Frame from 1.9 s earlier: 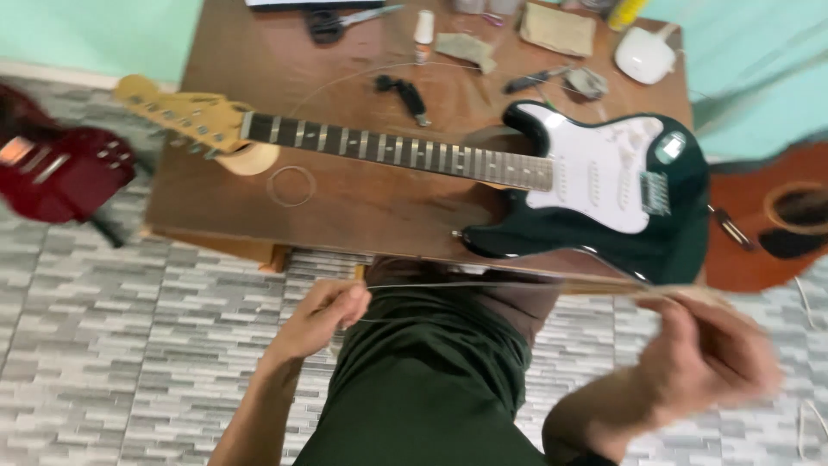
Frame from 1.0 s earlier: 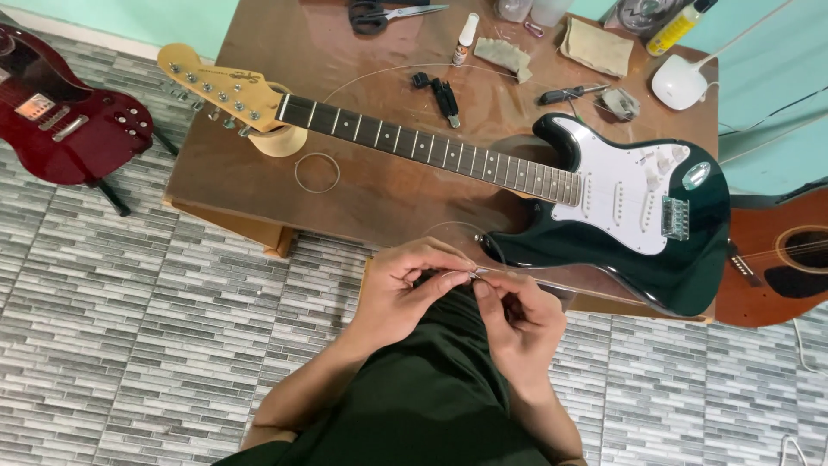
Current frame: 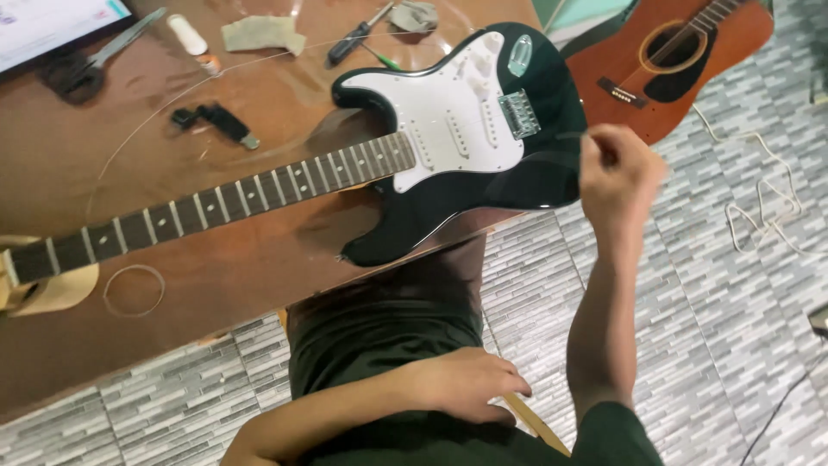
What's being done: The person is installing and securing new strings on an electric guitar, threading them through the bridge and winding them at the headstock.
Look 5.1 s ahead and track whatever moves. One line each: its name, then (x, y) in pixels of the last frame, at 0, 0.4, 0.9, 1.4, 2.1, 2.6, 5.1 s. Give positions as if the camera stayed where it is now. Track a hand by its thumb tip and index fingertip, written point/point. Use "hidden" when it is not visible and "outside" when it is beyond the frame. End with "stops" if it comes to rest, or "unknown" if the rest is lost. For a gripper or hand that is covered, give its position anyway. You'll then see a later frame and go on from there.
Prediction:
thin metal guitar string: (572, 135) (546, 111) (544, 112) (539, 112) (539, 109) (537, 109) hidden
left hand: (508, 415)/(524, 390) (476, 187)/(482, 178) (480, 136)/(485, 135) (478, 132)/(479, 135) (501, 105)/(512, 108) (506, 100)/(513, 114) (17, 109)/outside
right hand: (592, 144)/(584, 145) (557, 112)/(551, 111) (557, 112)/(551, 112) (558, 113)/(542, 106) (555, 111)/(545, 109) (542, 110)/(540, 101) (537, 106)/(527, 110)

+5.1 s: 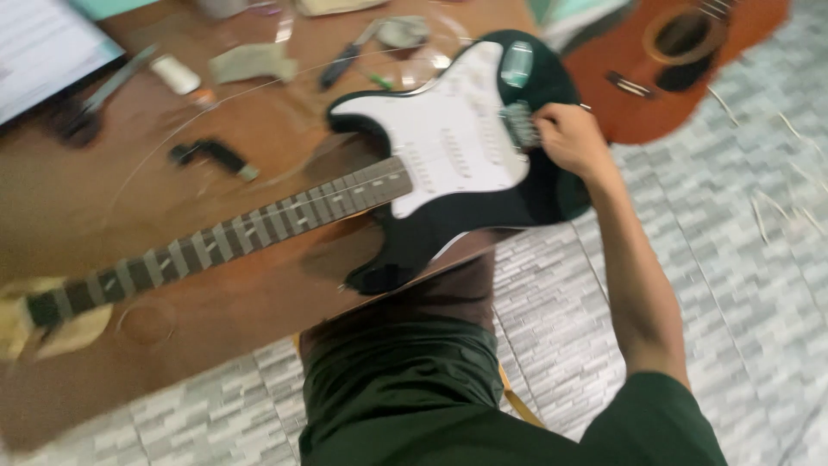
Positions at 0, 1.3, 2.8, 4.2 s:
left hand: (23, 164)/outside outside outside outside
right hand: (542, 121)/(532, 125) outside outside outside

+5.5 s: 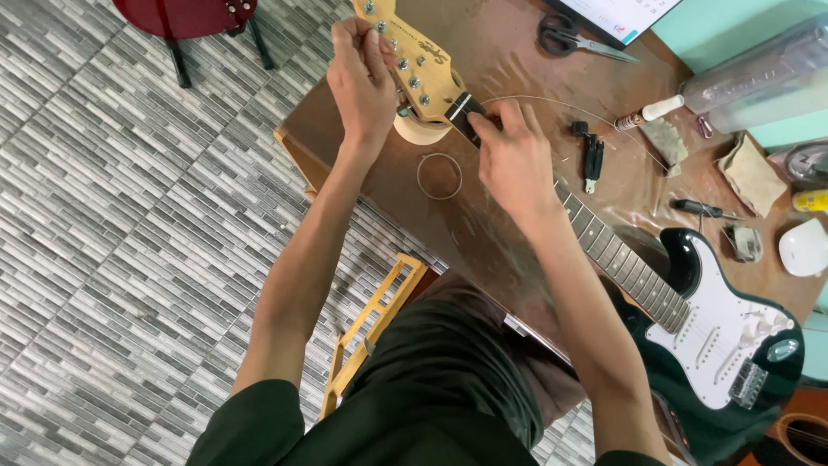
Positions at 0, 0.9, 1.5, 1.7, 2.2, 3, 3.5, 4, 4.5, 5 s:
thin metal guitar string: (446, 102) (505, 189) (541, 185) (496, 143) (572, 214) (567, 214) (572, 210) (567, 206) (579, 224) (604, 239)
roll of masking tape: (422, 123) (422, 123) (422, 123) (422, 123) (422, 123) (422, 123) (437, 120) (456, 124) (459, 133) (459, 133)
black string winder: (591, 154) (591, 154) (591, 154) (591, 154) (591, 154) (591, 154) (591, 154) (591, 154) (591, 154) (592, 114)
right hand: (497, 135)/(475, 117) (726, 400)/(750, 390) (555, 265)/(588, 233) (499, 194)/(512, 157) (481, 151)/(475, 123) (489, 157)/(473, 124) (495, 151)/(483, 116) (489, 152)/(477, 116) (484, 143)/(481, 115) (497, 149)/(489, 118)

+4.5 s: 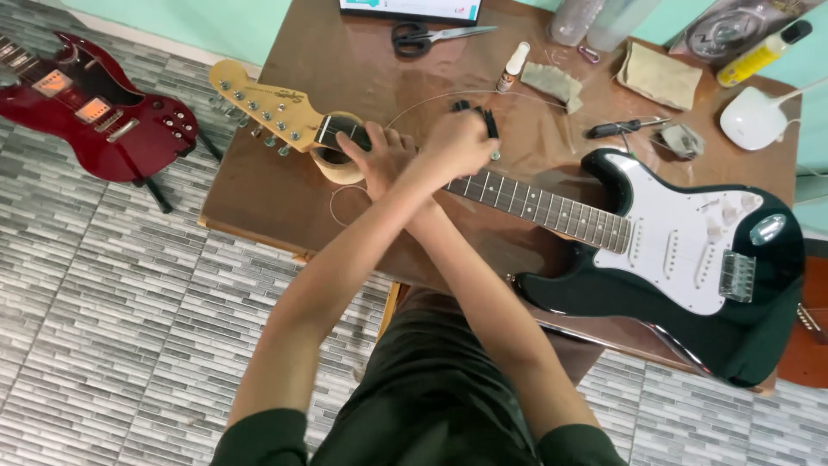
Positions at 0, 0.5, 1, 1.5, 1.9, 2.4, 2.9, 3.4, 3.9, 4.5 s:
thin metal guitar string: (479, 189) (499, 193) (461, 181) stops
black string winder: (488, 123) (477, 88) (262, 143) (229, 142) (228, 140) (239, 132) (252, 151) (248, 150) (234, 129) (254, 154)
left hand: (496, 144)/(484, 141) (498, 109)/(483, 102) (266, 142)/(267, 131) (231, 149)/(220, 145) (230, 148)/(220, 144) (234, 143)/(223, 140) (256, 163)/(249, 165) (257, 165)/(249, 164) (222, 139)/(214, 129) (240, 170)/(240, 173)
right hand: (365, 155)/(340, 135) (371, 156)/(341, 134) (382, 162)/(341, 137) (371, 162)/(341, 140) (370, 161)/(342, 139) (377, 160)/(341, 137) (370, 161)/(342, 139) (367, 159)/(340, 139) (378, 160)/(341, 137) (379, 163)/(340, 138)

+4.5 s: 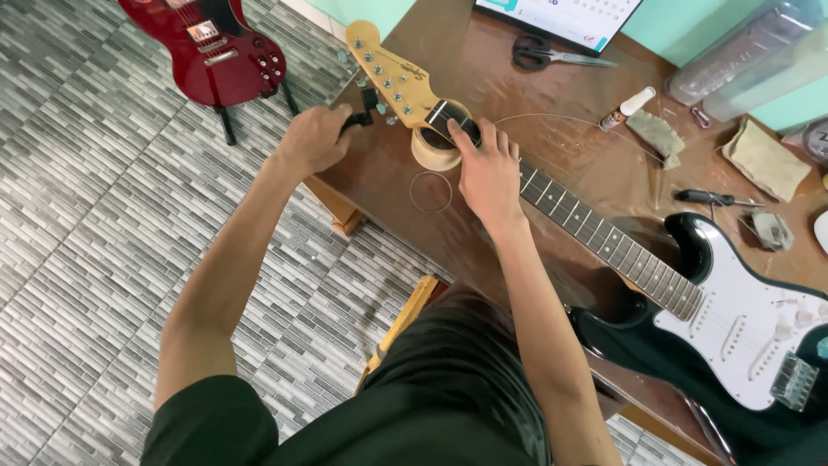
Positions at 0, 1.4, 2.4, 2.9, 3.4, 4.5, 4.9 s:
black string winder: (361, 114) (352, 95) (358, 107) (348, 80) (353, 92) (346, 63) (370, 60)
left hand: (345, 125)/(343, 127) (344, 105)/(332, 115) (356, 121)/(341, 133) (342, 89)/(330, 109) (345, 98)/(334, 91) (365, 94)/(351, 77) (390, 90)/(376, 100)

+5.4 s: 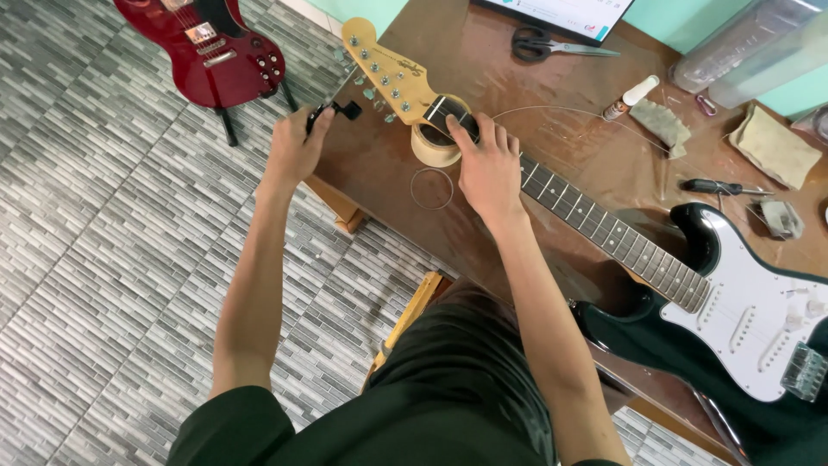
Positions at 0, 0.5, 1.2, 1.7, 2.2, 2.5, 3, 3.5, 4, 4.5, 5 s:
thin metal guitar string: (554, 198) (553, 199) (553, 198) (553, 197) (553, 197) (554, 196) (551, 197) (552, 196) (552, 199) (550, 195) (527, 174)
black string winder: (330, 113) (343, 96) (348, 99) (349, 91) (355, 109) (345, 84) (345, 94) (353, 105) (361, 110) (346, 95) (346, 97)
left hand: (330, 114)/(319, 136) (341, 97)/(321, 121) (355, 102)/(329, 122) (345, 95)/(327, 113) (354, 123)/(339, 139) (344, 95)/(329, 116) (344, 103)/(336, 129) (353, 119)/(345, 141) (362, 124)/(352, 141) (345, 97)/(332, 127) (347, 100)/(325, 128)
right hand: (472, 149)/(451, 121) (471, 150)/(450, 120) (475, 153)/(451, 119) (475, 154)/(451, 120) (471, 147)/(450, 120) (470, 147)/(450, 119) (472, 150)/(450, 119) (470, 147)/(449, 119) (470, 147)/(450, 118) (446, 149)/(449, 111) (401, 92)/(399, 92)

